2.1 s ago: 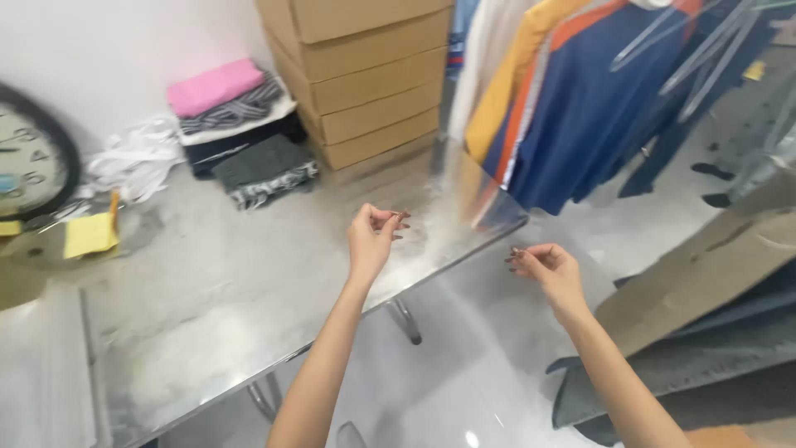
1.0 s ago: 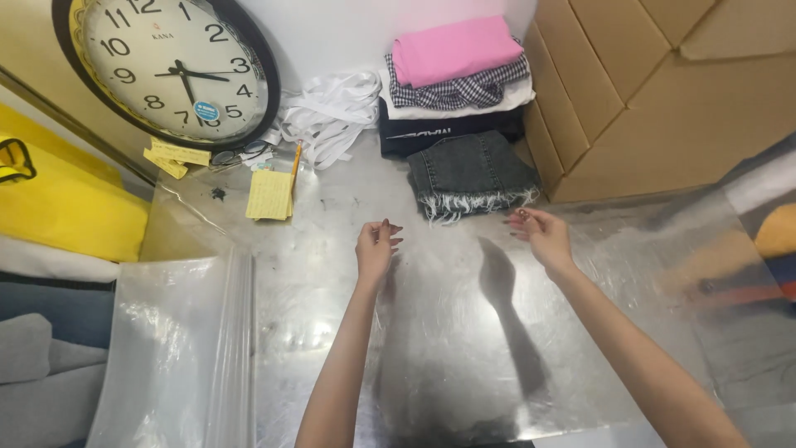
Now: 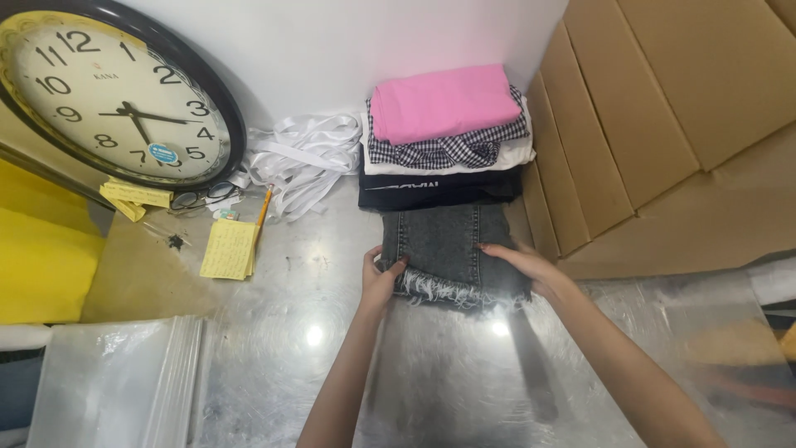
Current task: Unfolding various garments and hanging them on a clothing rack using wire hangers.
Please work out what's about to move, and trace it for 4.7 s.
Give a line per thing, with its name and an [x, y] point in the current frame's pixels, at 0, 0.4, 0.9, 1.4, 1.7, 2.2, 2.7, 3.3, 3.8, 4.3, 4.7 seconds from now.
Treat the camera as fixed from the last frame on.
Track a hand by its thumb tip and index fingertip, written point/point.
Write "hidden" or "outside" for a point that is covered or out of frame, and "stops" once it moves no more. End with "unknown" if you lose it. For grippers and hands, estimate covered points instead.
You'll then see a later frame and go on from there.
dark gray denim shorts: [453, 255] [486, 240] [496, 356] outside outside outside outside outside outside outside outside
left hand: [411, 259]/[387, 248] [501, 292]/[454, 227] [411, 290]/[441, 277] [597, 442]/[627, 446] outside outside outside outside outside outside unknown
right hand: [479, 243]/[503, 239] [496, 279]/[529, 241] outside/[634, 447] outside outside outside outside outside unknown

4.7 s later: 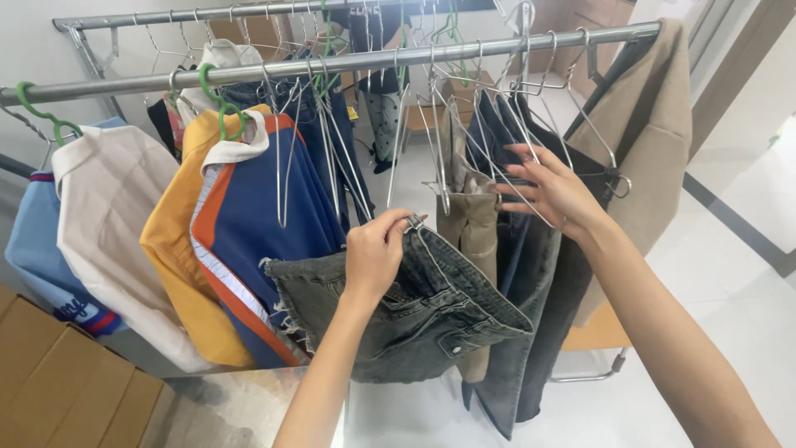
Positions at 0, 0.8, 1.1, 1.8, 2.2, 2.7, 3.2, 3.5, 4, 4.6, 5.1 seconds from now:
dark gray denim shorts: [404, 305] [417, 347] [391, 388] [435, 387] [428, 362] [439, 355] [414, 334] [427, 328] [441, 327] [431, 345] [523, 375]
silver wire hanger: [516, 143] [584, 294] [559, 313] [589, 301] [575, 293] [571, 254] [492, 204] [447, 192] [438, 204] [411, 245] [518, 276]
left hand: [407, 219]/[413, 216] [371, 257]/[384, 237] [376, 289]/[392, 290] [426, 295]/[434, 282] [405, 278]/[431, 255] [409, 241]/[417, 238] [320, 215]/[331, 220] [275, 215]/[287, 221] [251, 250]/[270, 257] [237, 276]/[256, 279] [358, 260]/[364, 277]
right hand: [526, 162]/[512, 149] [684, 332]/[636, 332] [657, 332]/[635, 353] [584, 272]/[588, 310] [585, 249]/[581, 289] [552, 318]/[578, 306] [552, 330]/[557, 343] [608, 308]/[584, 325] [593, 249]/[637, 218] [586, 282]/[565, 278] [656, 371]/[607, 349]

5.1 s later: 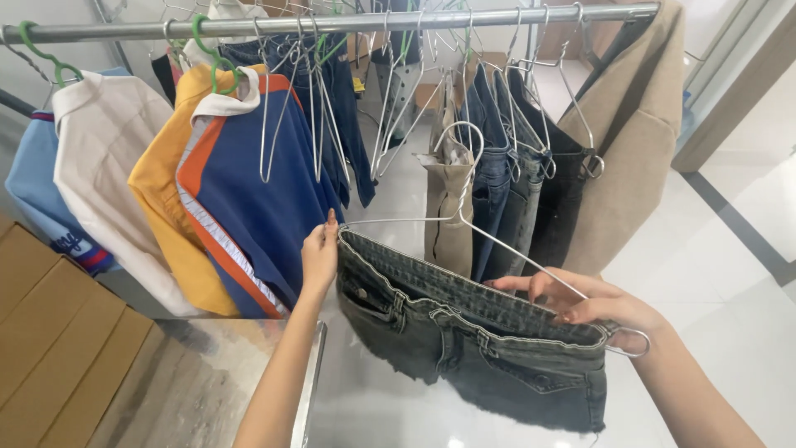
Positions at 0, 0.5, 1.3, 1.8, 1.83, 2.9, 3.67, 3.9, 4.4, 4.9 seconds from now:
dark gray denim shorts: [470, 333] [441, 301] [447, 184] [448, 177] [448, 176] [430, 190] stops
silver wire hanger: [466, 236] [448, 203] [460, 117] [459, 112] [459, 111] [445, 108] hidden hidden hidden hidden
silver wire hanger: [408, 112] [408, 112] [418, 98] [431, 102] [431, 103] [427, 112] hidden hidden hidden hidden
left hand: [332, 217]/[338, 235] [390, 182]/[369, 180] [431, 172]/[416, 184] [461, 171]/[454, 187] [460, 172]/[455, 187] [412, 199]/[411, 199] outside outside outside outside
right hand: [563, 322]/[528, 302] [452, 269]/[445, 238] [464, 168]/[458, 137] [467, 155]/[449, 130] [465, 157]/[446, 132] [465, 164]/[460, 137] outside outside outside outside

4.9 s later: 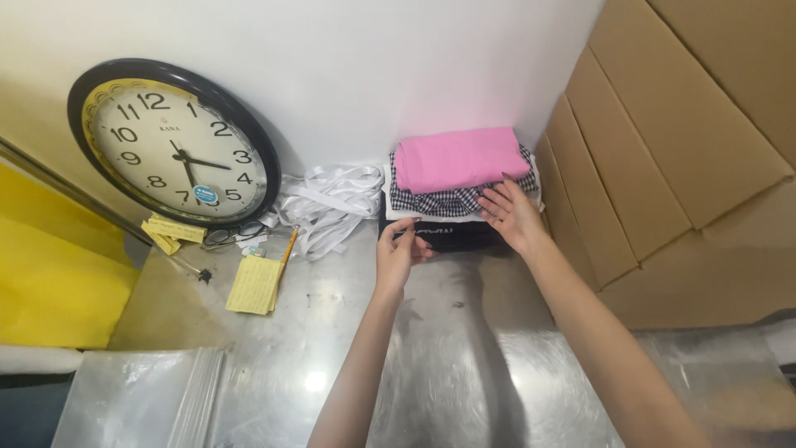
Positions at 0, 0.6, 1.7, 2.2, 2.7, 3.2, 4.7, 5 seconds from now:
pink printed T-shirt: [460, 158] [465, 152] [517, 269] outside outside outside hidden outside
left hand: [412, 229]/[413, 221] [414, 243]/[416, 230] [393, 302]/[439, 260] [629, 446]/[640, 415] outside outside unknown
right hand: [504, 179]/[498, 186] [496, 148]/[501, 155] [555, 320]/[555, 314] outside outside unknown

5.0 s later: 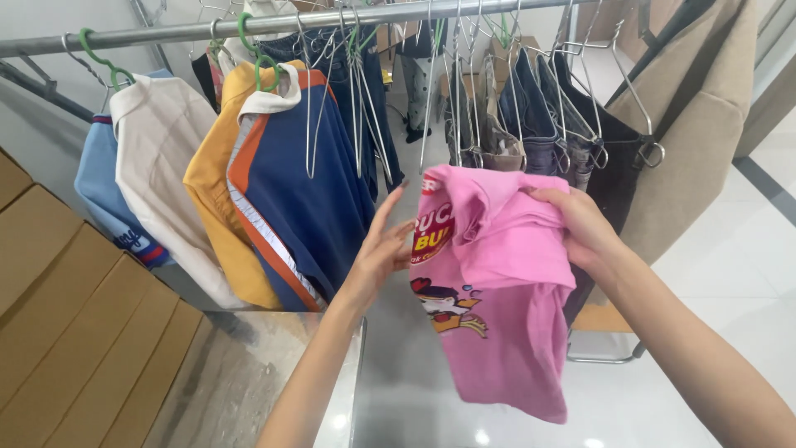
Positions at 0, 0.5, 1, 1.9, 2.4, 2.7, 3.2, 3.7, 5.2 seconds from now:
pink printed T-shirt: [495, 280] [500, 284] [475, 291] [553, 294] [513, 304] [496, 329] [455, 314] [432, 274] [404, 272]
silver wire hanger: [455, 97] [455, 97] [455, 97] [455, 97] [455, 97] [455, 97] [455, 97] [455, 97] [445, 85]
left hand: [407, 236]/[398, 188] [456, 212]/[451, 200] [508, 203]/[503, 194] [509, 290]/[500, 281] [415, 248]/[425, 250] [411, 237]/[413, 242] [387, 255]/[397, 241] [391, 185]/[394, 186] [391, 174]/[396, 173]
right hand: [530, 193]/[530, 185] [525, 224]/[524, 195] [532, 236]/[528, 244] [586, 186]/[571, 205] [583, 226]/[574, 245] [533, 246]/[527, 254] [522, 217]/[522, 223] [480, 214]/[481, 219] [471, 131]/[465, 117]

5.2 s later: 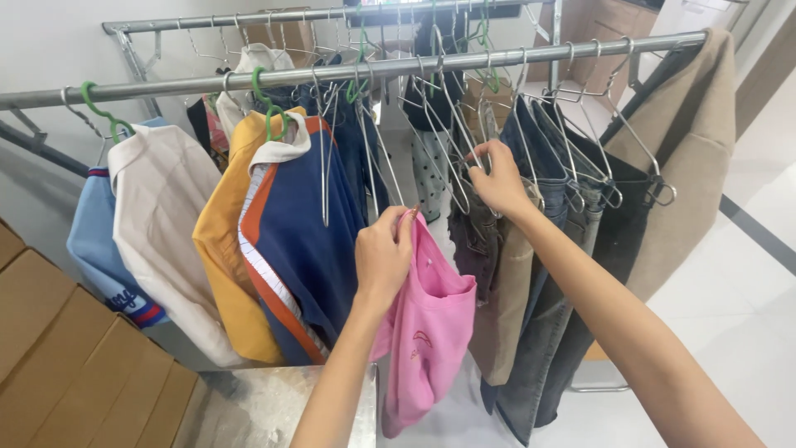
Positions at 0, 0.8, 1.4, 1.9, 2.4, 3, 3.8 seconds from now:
pink printed T-shirt: [427, 317] [452, 339] [384, 350] [417, 362] [447, 340] [419, 335] [460, 358]
silver wire hanger: [455, 131] [609, 197] [571, 272] [531, 295] [498, 281] [506, 226] [439, 287]
left hand: [408, 218]/[412, 216] [397, 210]/[395, 228] [332, 242]/[336, 243] [380, 245]/[373, 250] [469, 245]/[463, 246] [389, 237]/[376, 245] [314, 294]/[320, 296]
right hand: [477, 171]/[472, 159] [731, 314]/[692, 269] [731, 360]/[671, 320] [679, 365]/[624, 330] [625, 357]/[573, 320] [588, 307]/[550, 297] [669, 288]/[657, 303]

